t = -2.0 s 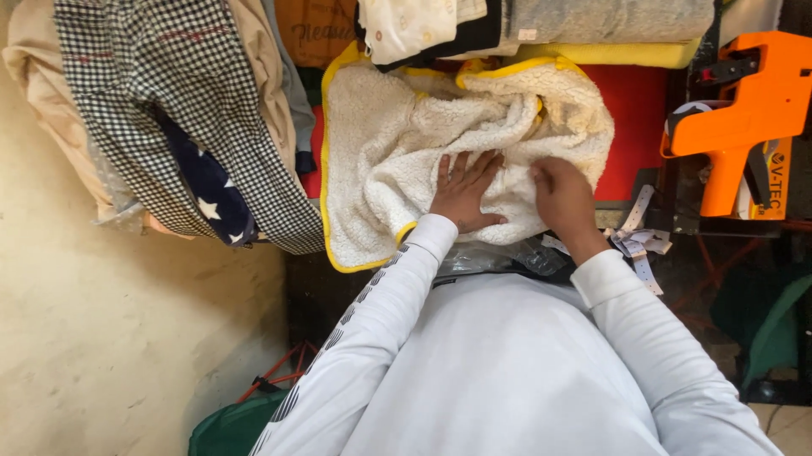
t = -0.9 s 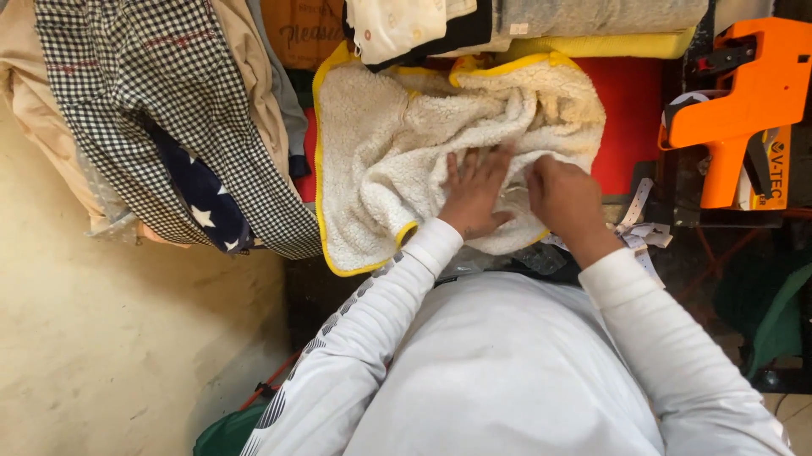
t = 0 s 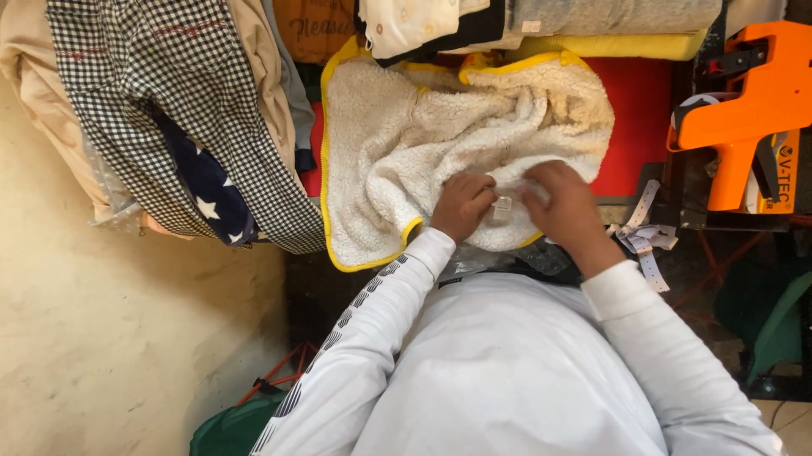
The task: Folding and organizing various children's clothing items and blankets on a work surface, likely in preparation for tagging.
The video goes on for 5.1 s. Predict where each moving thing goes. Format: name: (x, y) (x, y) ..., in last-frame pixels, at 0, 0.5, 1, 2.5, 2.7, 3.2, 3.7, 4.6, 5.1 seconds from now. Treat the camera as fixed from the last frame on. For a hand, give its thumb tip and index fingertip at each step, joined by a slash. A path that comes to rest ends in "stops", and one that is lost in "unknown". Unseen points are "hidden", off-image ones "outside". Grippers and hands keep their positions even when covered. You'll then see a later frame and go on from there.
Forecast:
yellow cartoon-print vest with white fleece lining: (457, 142) (458, 142) (457, 141) (456, 147) (455, 151) (463, 151) (466, 162) (465, 172) (471, 171)
left hand: (499, 195)/(490, 198) (490, 190)/(485, 191) (492, 190)/(491, 185) (496, 192)/(496, 179) (506, 211)/(508, 196) (440, 196)/(417, 160) (431, 174)/(429, 151) (428, 189)/(412, 165) (451, 194)/(449, 176)
right hand: (526, 190)/(526, 177) (503, 216)/(509, 188) (501, 202)/(507, 185) (533, 187)/(520, 189) (521, 173)/(511, 151) (544, 196)/(541, 182) (483, 193)/(479, 163) (482, 187)/(497, 147) (494, 147)/(508, 118)

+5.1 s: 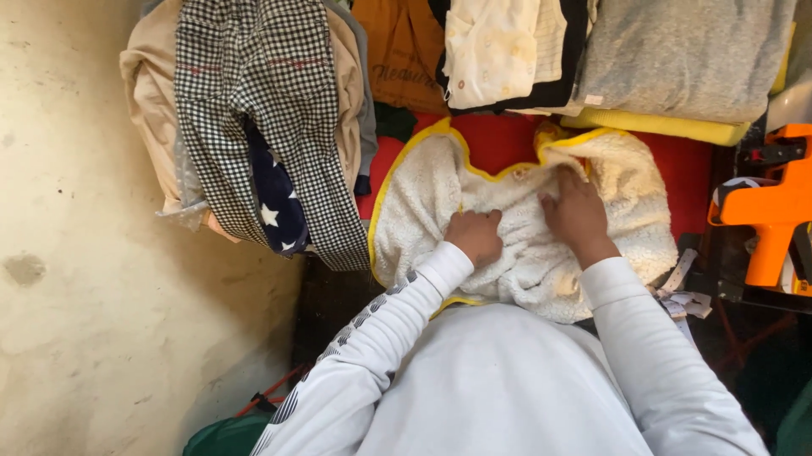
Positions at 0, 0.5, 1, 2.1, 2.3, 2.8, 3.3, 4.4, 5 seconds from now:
yellow cartoon-print vest with white fleece lining: (518, 215) (516, 226) (514, 225) (514, 226) (516, 231) (518, 233) (518, 231) (515, 231) (499, 221)
left hand: (497, 234)/(495, 217) (499, 217)/(476, 185) (495, 213)/(480, 185) (495, 210)/(482, 190) (508, 201)/(498, 199) (513, 204)/(511, 198) (506, 199)/(509, 199) (506, 210)/(506, 205) (453, 152)/(445, 138)
right hand: (543, 196)/(558, 172) (516, 194)/(521, 164) (520, 169)/(525, 165) (525, 192)/(526, 174) (521, 199)/(522, 184) (522, 199)/(526, 190) (517, 195)/(521, 190) (532, 203)/(530, 187) (542, 249)/(551, 222)

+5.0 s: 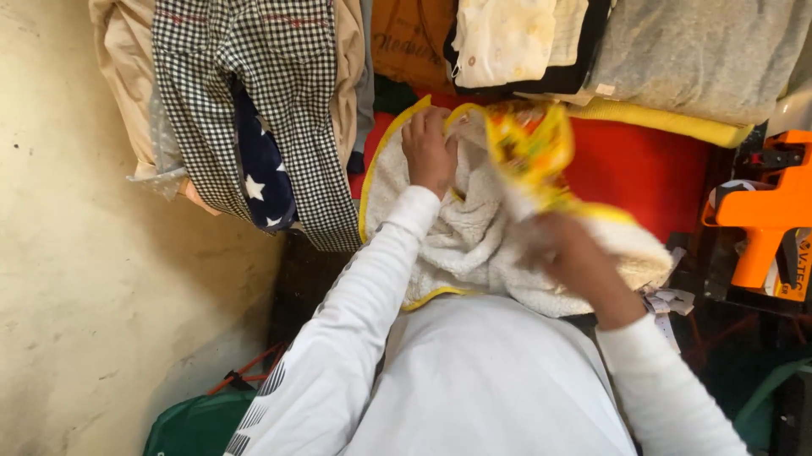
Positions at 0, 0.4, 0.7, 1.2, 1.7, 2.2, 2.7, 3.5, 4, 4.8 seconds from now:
yellow cartoon-print vest with white fleece lining: (497, 209) (494, 212) (489, 209) (502, 214) (510, 201) (535, 200) (523, 241) (499, 184) (497, 192) (500, 184)
left hand: (454, 135)/(448, 119) (464, 198)/(461, 191) (446, 200)/(444, 196) (414, 181)/(405, 169) (454, 224)/(432, 199) (464, 274)/(484, 266) (477, 197)/(470, 137) (451, 184)/(440, 154) (444, 215)/(433, 175) (461, 213)/(462, 207)
right hand: (538, 241)/(550, 213) (558, 249)/(575, 200) (538, 257)/(538, 246) (613, 179)/(623, 182) (490, 201)/(501, 194) (465, 196)/(466, 166) (546, 246)/(532, 212) (556, 219)/(566, 192) (584, 275)/(572, 258) (529, 207)/(541, 202)

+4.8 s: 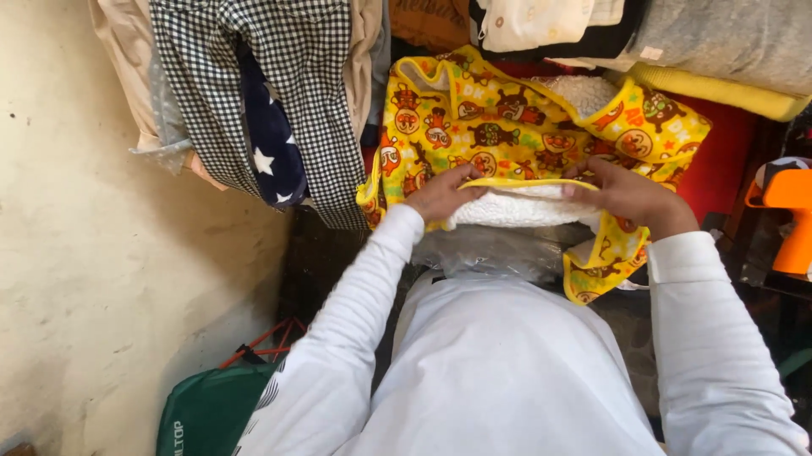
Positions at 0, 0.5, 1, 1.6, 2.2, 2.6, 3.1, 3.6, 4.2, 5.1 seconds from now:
yellow cartoon-print vest with white fleece lining: (527, 158) (527, 153) (529, 148) (529, 146) (528, 146) (525, 157) (520, 169) (474, 175) (476, 217) (220, 57)
left hand: (482, 189)/(483, 183) (489, 169)/(497, 155) (526, 200)/(533, 159) (525, 201)/(529, 154) (525, 199)/(529, 152) (506, 240)/(504, 227) (449, 127)/(435, 108) (518, 184)/(505, 164) (412, 245)/(425, 202) unknown
right hand: (560, 184)/(571, 179) (563, 178)/(562, 179) (536, 184)/(536, 177) (541, 173)/(540, 167) (552, 178)/(550, 175) (569, 201)/(578, 174) (634, 148)/(684, 117) (527, 228)/(517, 218) (532, 174)/(511, 147) outside

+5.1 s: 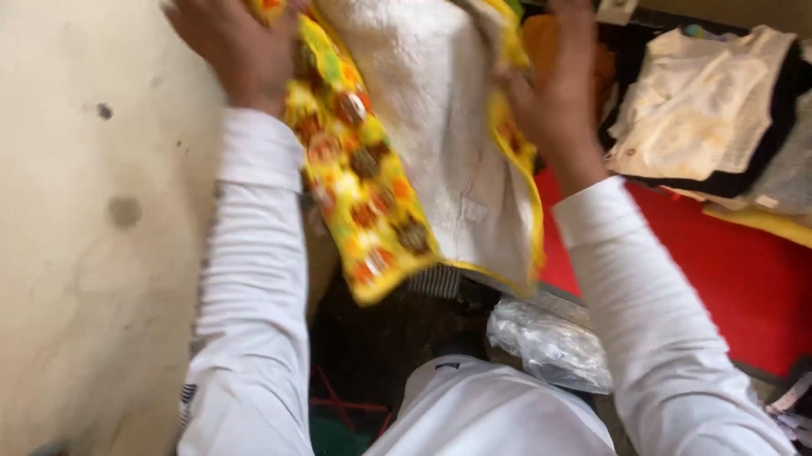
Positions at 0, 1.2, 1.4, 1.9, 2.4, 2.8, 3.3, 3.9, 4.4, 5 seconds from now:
yellow cartoon-print vest with white fleece lining: (412, 146) (417, 125) stops
orange shirt with script lettering: (558, 70) (547, 94) (563, 122) (589, 272) (615, 298) (614, 295) (671, 332) (663, 300) (664, 292) (667, 281)
small white price sticker: hidden hidden hidden hidden hidden hidden hidden hidden (576, 253) (597, 255)
right hand: (502, 73)/(550, 17) (599, 309)/(596, 284) (615, 288)/(607, 273) (640, 291)/(643, 275) (673, 335)/(674, 298) (639, 335)/(645, 316) (749, 361)/(738, 327) (749, 298)/(783, 292) (594, 275)/(596, 258) (573, 258)/(566, 247)

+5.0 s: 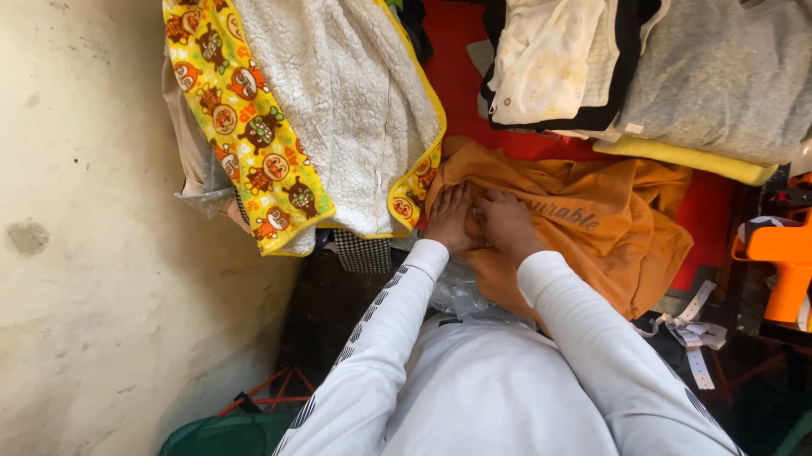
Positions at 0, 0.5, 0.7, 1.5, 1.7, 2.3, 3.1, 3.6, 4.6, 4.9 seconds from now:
orange shirt with script lettering: (565, 222) (569, 227) (566, 228) (544, 230) (546, 230) (549, 230) (553, 243) (549, 242) (553, 246) (546, 254)
small white price sticker: (495, 207) (510, 206) (516, 205) hidden hidden hidden hidden hidden hidden hidden
left hand: (482, 242)/(471, 184) (483, 240)/(476, 186) (495, 246)/(473, 188) (468, 216)/(462, 188) (468, 217)/(462, 189) (469, 217)/(464, 188) (464, 244)/(454, 247) (507, 230)/(512, 225) (514, 225)/(503, 189) (490, 213)/(489, 208)
right hand: (480, 215)/(475, 206) (485, 214)/(482, 208) (516, 208)/(515, 207) (681, 329)/(682, 330) (677, 314)/(678, 314) (661, 317)/(674, 312) (574, 271)/(589, 276) (544, 243)/(545, 238) (524, 230)/(530, 199) (555, 227)/(556, 223)

